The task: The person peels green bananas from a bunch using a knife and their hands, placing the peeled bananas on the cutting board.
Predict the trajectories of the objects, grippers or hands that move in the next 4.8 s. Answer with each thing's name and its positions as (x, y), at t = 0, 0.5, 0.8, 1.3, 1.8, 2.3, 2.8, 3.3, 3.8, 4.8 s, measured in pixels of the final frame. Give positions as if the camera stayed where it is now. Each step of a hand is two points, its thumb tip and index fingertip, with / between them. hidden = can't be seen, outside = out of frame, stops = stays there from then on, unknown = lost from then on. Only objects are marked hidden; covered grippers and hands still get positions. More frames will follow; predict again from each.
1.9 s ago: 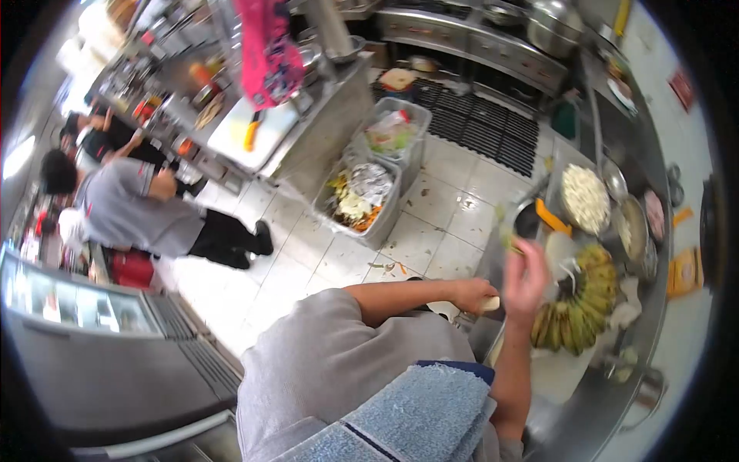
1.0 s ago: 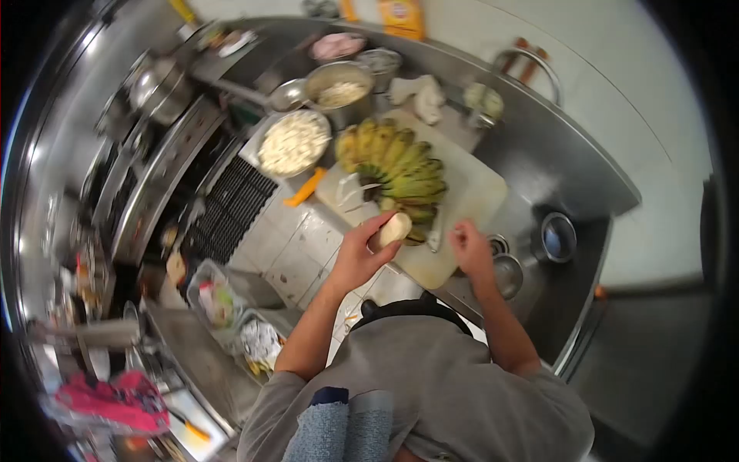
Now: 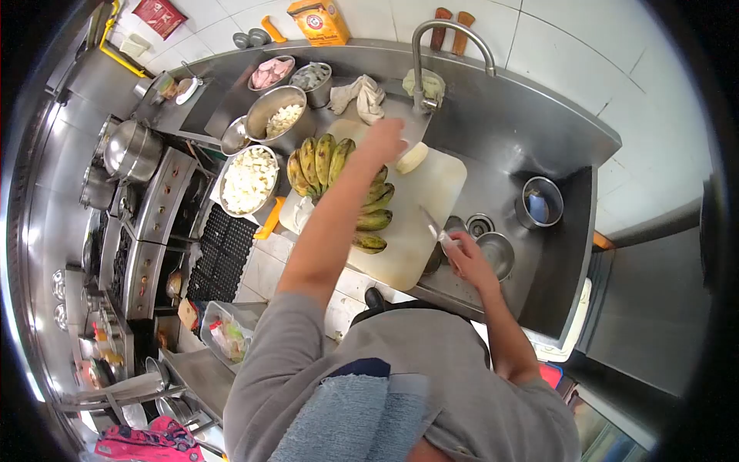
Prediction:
small white-handled knife: (438, 230) (389, 192) (385, 203) (375, 189) (397, 191) (396, 183) (403, 173) (382, 172) (402, 181) (358, 223)
short yellow-green banana: (369, 243) (369, 243) (369, 243) (369, 243) (369, 243) (369, 243) (369, 243) (369, 243) (369, 243) (356, 230)
left hand: (406, 145)/(399, 129) (383, 211)/(375, 184) (379, 211)/(369, 185) (376, 211)/(365, 185) (383, 215)/(368, 191) (380, 217)/(363, 195) (369, 225)/(349, 203) (349, 231)/(325, 192) (256, 336)/(243, 327) (361, 238)/(352, 216)
right hand: (450, 255)/(449, 245) (401, 209)/(396, 192) (394, 216)/(394, 193) (382, 200)/(383, 181) (383, 203)/(383, 189) (382, 195)/(387, 187) (387, 179)/(397, 172) (367, 196)/(369, 187) (393, 170)/(388, 174) (374, 248)/(371, 219)

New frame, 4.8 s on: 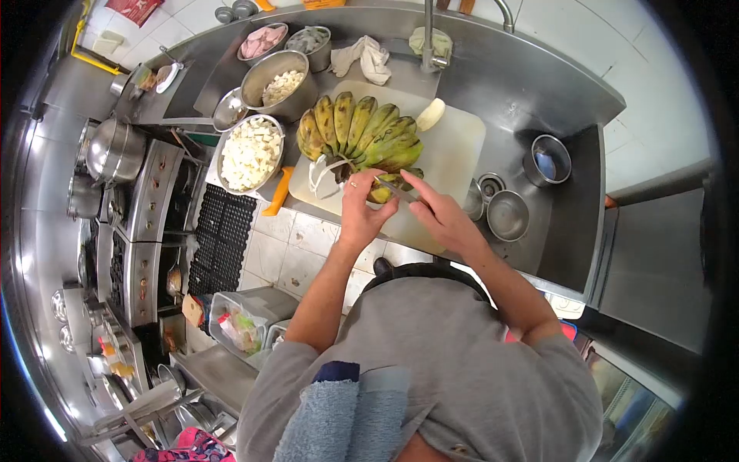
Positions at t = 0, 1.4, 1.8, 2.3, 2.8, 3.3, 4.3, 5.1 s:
small white-handled knife: (393, 181) (404, 186) (398, 169) (408, 135) (388, 210) (384, 206) (392, 207) (396, 196)
short yellow-green banana: (380, 193) (395, 193) (388, 197) (367, 213) (381, 217) (379, 217) (388, 216) (388, 205)
left hand: (393, 199)/(382, 175) (394, 206)/(378, 183) (389, 202)/(370, 185) (375, 225)/(354, 215) (383, 229)/(368, 217) (369, 224)/(362, 212) (358, 225)/(347, 206) (356, 219)/(357, 198)
right hand: (414, 207)/(406, 175) (392, 204)/(392, 186) (383, 184)/(386, 181) (388, 153)/(399, 150) (378, 224)/(389, 216) (382, 216)/(382, 197) (391, 215)/(381, 193) (394, 219)/(380, 199)

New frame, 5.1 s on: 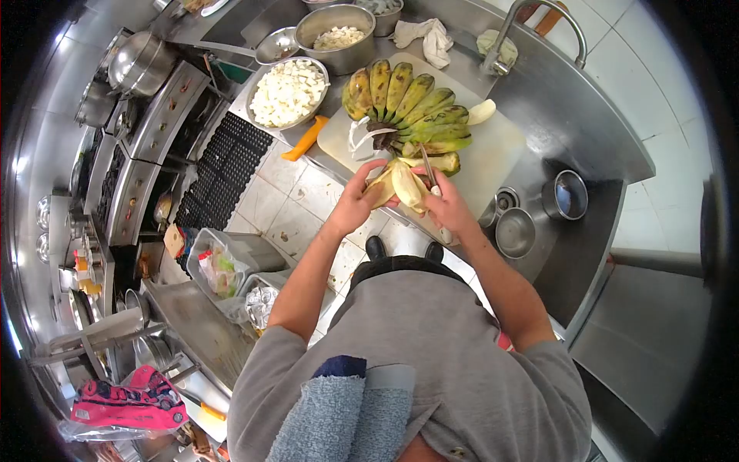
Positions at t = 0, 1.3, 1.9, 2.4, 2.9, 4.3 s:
small white-handled knife: (431, 177) (423, 181) (423, 168) (424, 167) (415, 182) (432, 159)
short yellow-green banana: (405, 186) (410, 193) (410, 187) (404, 187) (404, 189) (433, 177)
left hand: (385, 186)/(391, 166) (409, 206)/(410, 177) (413, 195)/(407, 172) (408, 198)/(400, 166) (388, 184)/(390, 166) (425, 210)/(404, 161)
right hand: (423, 198)/(414, 174) (412, 197)/(413, 172) (404, 182)/(409, 165) (404, 181)/(407, 167) (407, 193)/(404, 167) (416, 186)/(421, 173)

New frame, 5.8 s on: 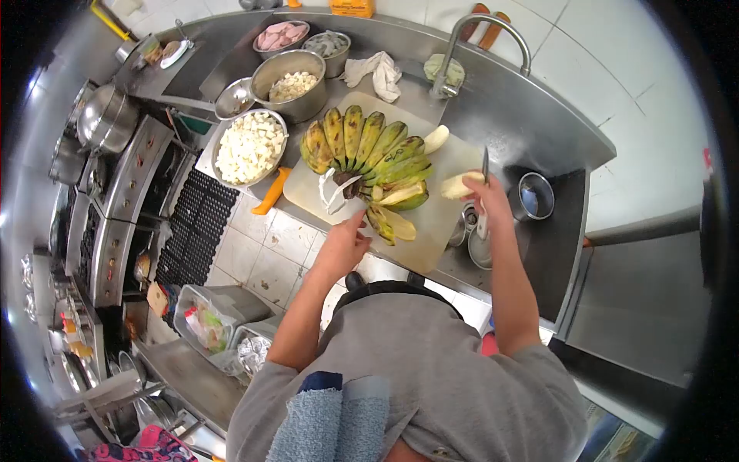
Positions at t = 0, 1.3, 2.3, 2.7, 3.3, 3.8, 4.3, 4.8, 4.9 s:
small white-handled knife: (485, 185) (438, 193) (413, 187) (398, 194) (377, 203) (374, 216) (431, 195) (430, 175) (430, 171)
short yellow-green banana: (462, 185) (441, 157) stops
short green banana: (404, 169) (394, 177) (402, 174) (405, 175) (401, 173) (398, 176) stops
left hand: (368, 235)/(368, 213) (406, 192)/(400, 163) (407, 179)/(407, 162) (409, 182)/(407, 164) (411, 170)/(407, 160) (405, 174)/(404, 158) (396, 195)/(407, 170) (396, 185)/(397, 157) (396, 187)/(396, 159)
right hand: (460, 180)/(462, 174) (446, 175)/(429, 167) (400, 203)/(426, 183) (375, 218)/(411, 197) (359, 229)/(394, 206) (372, 238)/(383, 217) (408, 187)/(412, 183) (405, 182)/(413, 178) (404, 180)/(414, 177)

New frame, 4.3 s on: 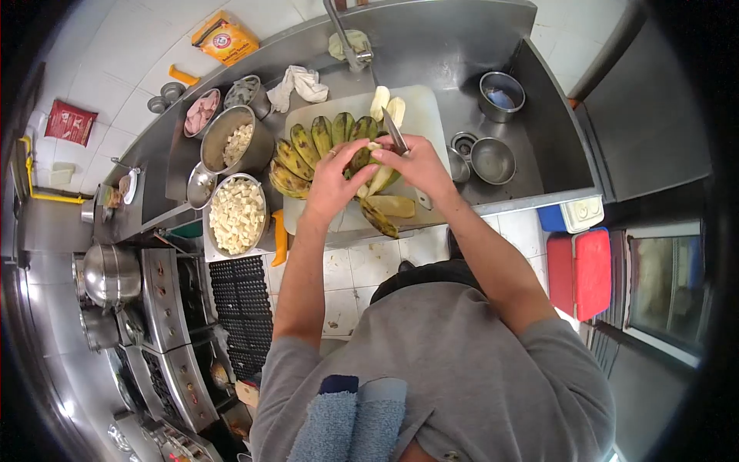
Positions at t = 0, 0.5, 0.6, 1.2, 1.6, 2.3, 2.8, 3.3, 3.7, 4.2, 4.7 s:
small white-handled knife: (401, 147) (388, 131) (385, 128) (396, 137) (387, 136) (397, 135) (405, 133) (379, 142) (387, 138) (385, 132) (393, 138)
short green banana: (363, 159) (361, 153) (362, 153) (362, 148) (367, 147) (375, 149) (374, 151) (364, 158) (364, 166) (358, 163) (338, 163)
left hand: (373, 168)/(366, 141) (366, 159)/(350, 136) (368, 161)/(351, 138) (362, 153)/(349, 135) (371, 158)/(357, 135) (380, 162)/(371, 137) (380, 161)/(375, 141) (378, 169)/(376, 146) (374, 172)/(373, 157) (367, 168)/(365, 155) (347, 168)/(338, 152)

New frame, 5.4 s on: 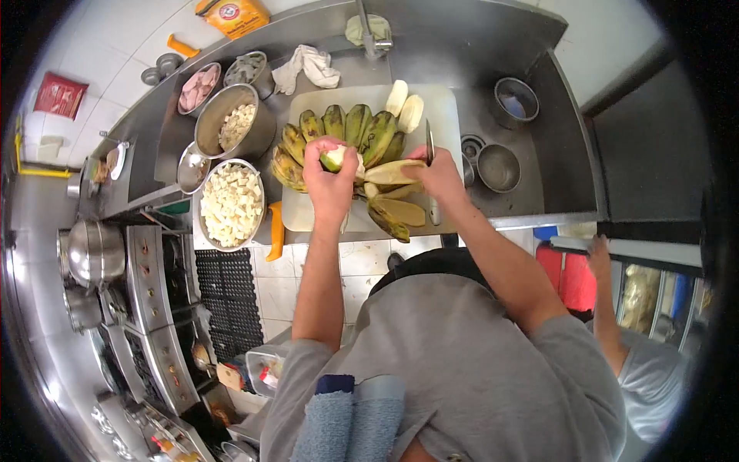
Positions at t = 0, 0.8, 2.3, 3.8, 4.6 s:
small white-handled knife: (431, 162) (433, 182) (410, 149) (429, 102) (425, 128)
short green banana: (338, 159) (352, 150) (335, 152) stops
left hand: (357, 153)/(339, 147) (389, 181)/(375, 148) (357, 183)/(352, 151) (359, 160)/(338, 164) (346, 160)/(325, 146)
right hand: (404, 172)/(407, 163) (388, 174)/(382, 169) (386, 180)/(381, 171) (410, 116)/(404, 112) (352, 155)/(340, 136)

